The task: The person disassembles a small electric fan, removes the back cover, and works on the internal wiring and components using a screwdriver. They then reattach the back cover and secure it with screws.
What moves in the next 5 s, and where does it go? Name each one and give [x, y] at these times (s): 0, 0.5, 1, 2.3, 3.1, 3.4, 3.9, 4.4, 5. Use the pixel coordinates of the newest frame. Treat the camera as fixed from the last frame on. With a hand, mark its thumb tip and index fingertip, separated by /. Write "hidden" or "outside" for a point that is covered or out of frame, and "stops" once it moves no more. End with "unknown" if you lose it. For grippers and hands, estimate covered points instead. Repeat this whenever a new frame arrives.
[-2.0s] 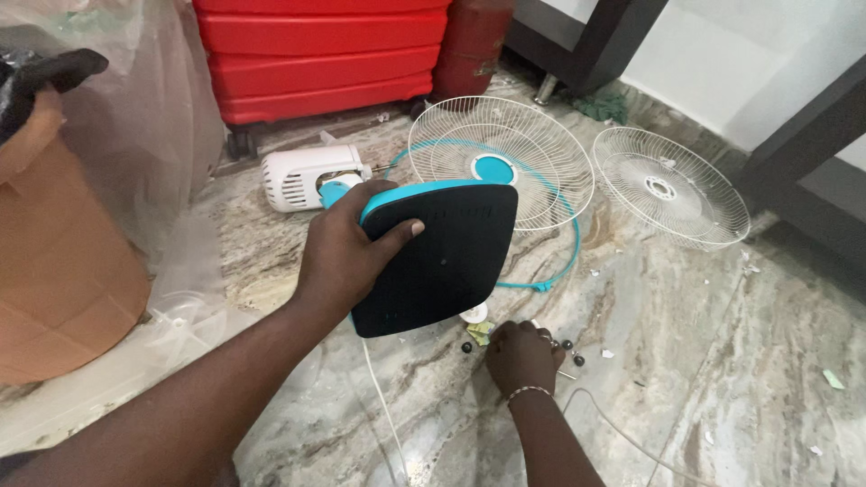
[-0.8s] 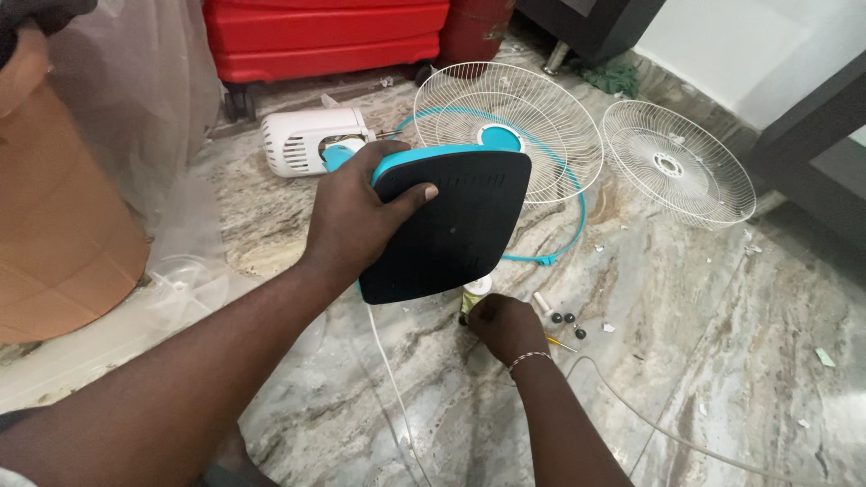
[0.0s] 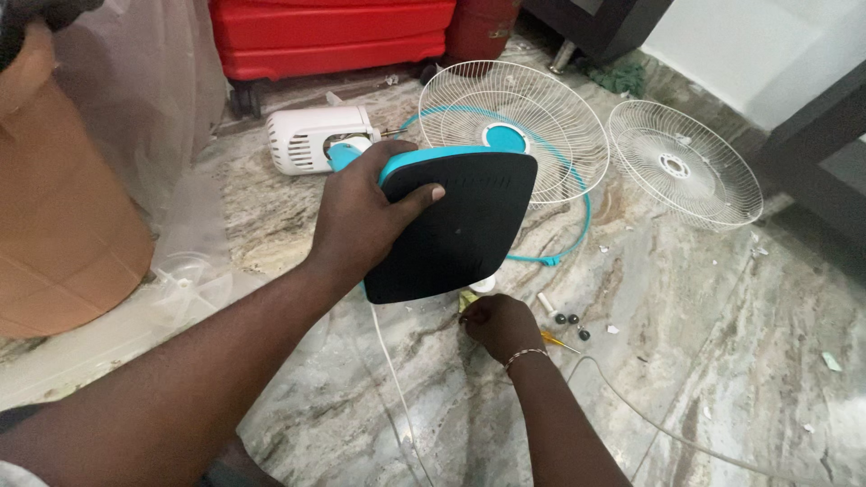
turquoise and white fan body with black base: [441, 218] [442, 221] [441, 226] [430, 203] [429, 202] [430, 205] [431, 205] [430, 212] [423, 208]
small black rubber foot with screw: [464, 319] hidden hidden [472, 220] [466, 225] [466, 223] [464, 223] [463, 224] [449, 220]
left hand: [440, 193]/[415, 155] [442, 197]/[417, 157] [445, 204]/[419, 161] [454, 228]/[461, 206] [452, 229]/[460, 211] [451, 229]/[459, 210] [453, 232]/[462, 212] [450, 243]/[431, 162] [438, 228]/[431, 178]
right hand: [468, 324]/[468, 317] [463, 323]/[466, 319] [475, 297]/[479, 300] [482, 223]/[482, 217] [471, 234]/[472, 223] [477, 228]/[479, 216] [474, 231]/[465, 224] [474, 227]/[468, 216] [456, 227]/[451, 210]

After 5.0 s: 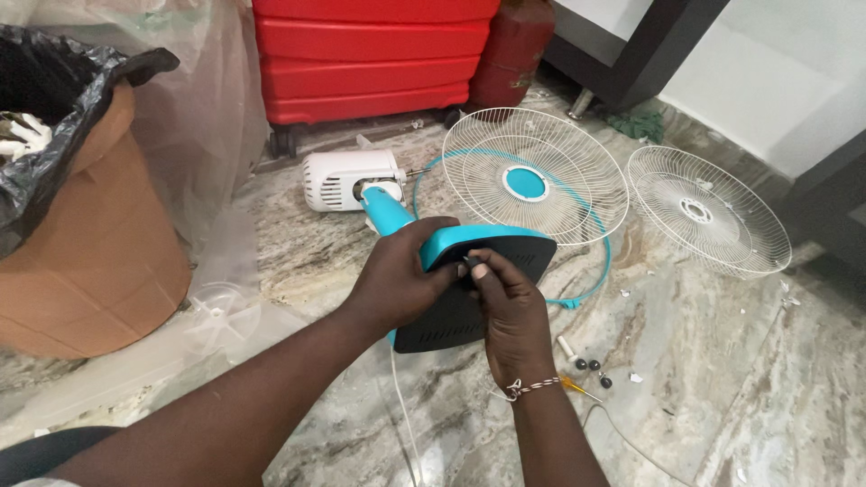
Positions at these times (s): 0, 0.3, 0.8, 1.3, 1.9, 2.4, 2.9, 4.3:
turquoise and white fan body with black base: [447, 252] [446, 253] [446, 252] [449, 252] [449, 253] [447, 251] [449, 255] [462, 266]
small black rubber foot with screw: [470, 262] [467, 260] [459, 262] [462, 256] [459, 259] [458, 254] [458, 247] [451, 242]
right hand: [477, 270]/[472, 254] [473, 269]/[471, 251] [464, 273]/[465, 252] [471, 266]/[476, 258] [466, 270]/[473, 256] [464, 266]/[469, 256] [466, 255]/[470, 250] [532, 343]/[543, 326]

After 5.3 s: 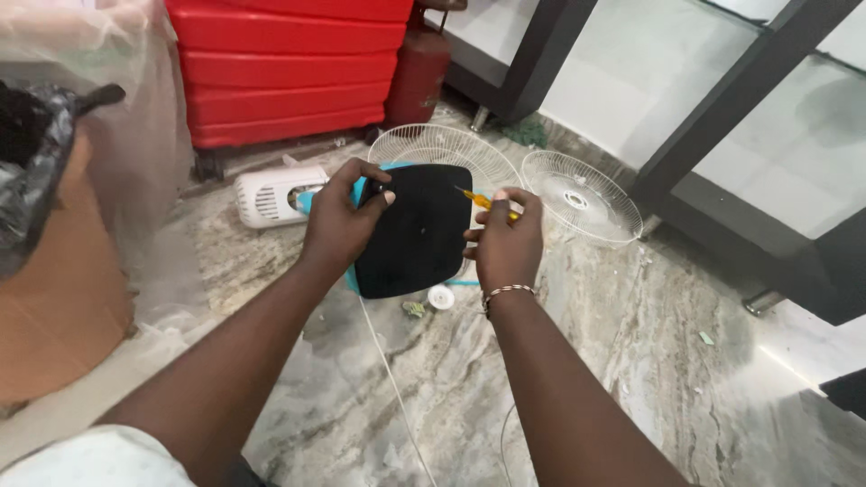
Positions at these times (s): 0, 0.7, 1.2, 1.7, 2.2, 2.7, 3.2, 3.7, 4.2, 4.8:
turquoise and white fan body with black base: [403, 229] [384, 207] [385, 210] stops
small black rubber foot with screw: [375, 189] [354, 168] [354, 174] stops
yellow screwdriver: [484, 203] [413, 163] [413, 181] [415, 186] [415, 192] [417, 197] [420, 196] [417, 196] [406, 196] [404, 187]
left hand: [390, 196]/[381, 182] [370, 176]/[358, 166] [373, 180]/[362, 168] stops
right hand: [498, 198]/[501, 198] [414, 171]/[417, 160] [413, 196]/[415, 183] [409, 197]/[411, 187] [410, 197]/[408, 199] [416, 201]/[411, 202] [424, 201]/[419, 205] [421, 202]/[415, 206] [398, 205]/[406, 197] [409, 185]/[401, 212]

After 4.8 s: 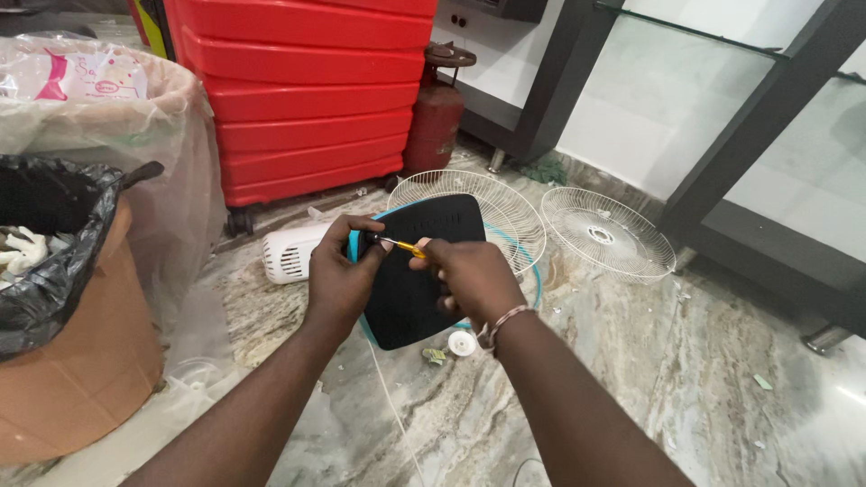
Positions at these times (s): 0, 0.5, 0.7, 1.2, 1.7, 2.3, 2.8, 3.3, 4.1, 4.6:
right hand: [423, 243]/[416, 268] [421, 248]/[425, 248] [419, 239]/[424, 264] [409, 269]/[419, 279] [415, 269]/[414, 253] [411, 263]/[418, 280] [415, 256]/[423, 271] [415, 263]/[425, 269] [414, 265]/[423, 265] [406, 261]/[416, 280]

